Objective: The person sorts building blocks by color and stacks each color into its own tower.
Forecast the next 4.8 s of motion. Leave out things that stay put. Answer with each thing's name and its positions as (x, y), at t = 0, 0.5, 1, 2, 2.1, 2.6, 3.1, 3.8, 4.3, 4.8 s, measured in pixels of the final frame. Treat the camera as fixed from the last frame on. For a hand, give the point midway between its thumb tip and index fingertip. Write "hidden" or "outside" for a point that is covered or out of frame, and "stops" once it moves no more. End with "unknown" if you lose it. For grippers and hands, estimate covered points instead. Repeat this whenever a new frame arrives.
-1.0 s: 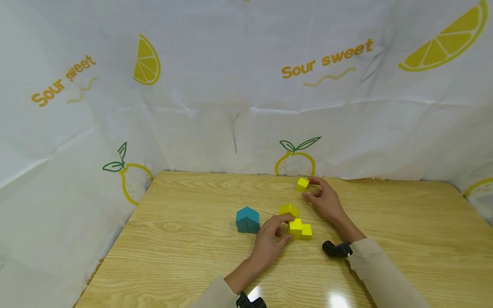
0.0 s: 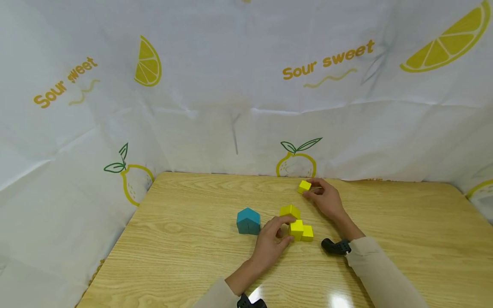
yellow cube block: (304, 187) (310, 194) (315, 204) (311, 226) stops
right hand: (313, 187) (318, 193) (324, 203) (320, 225) (319, 226) (318, 227) (317, 227) (324, 216) (316, 206) (311, 203)

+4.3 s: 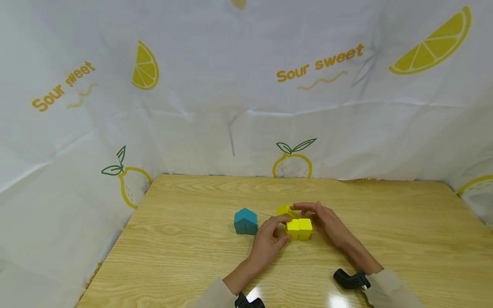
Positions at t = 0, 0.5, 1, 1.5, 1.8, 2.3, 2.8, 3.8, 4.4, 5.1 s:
yellow triangular block: (286, 210) (287, 210) (297, 206) (301, 205) (302, 205) (301, 206) (304, 206) (304, 212) (299, 221) (299, 221)
right hand: (312, 205) (307, 203) (309, 204) (312, 203) (311, 205) (311, 207) (314, 207) (317, 214) (312, 222) (311, 224)

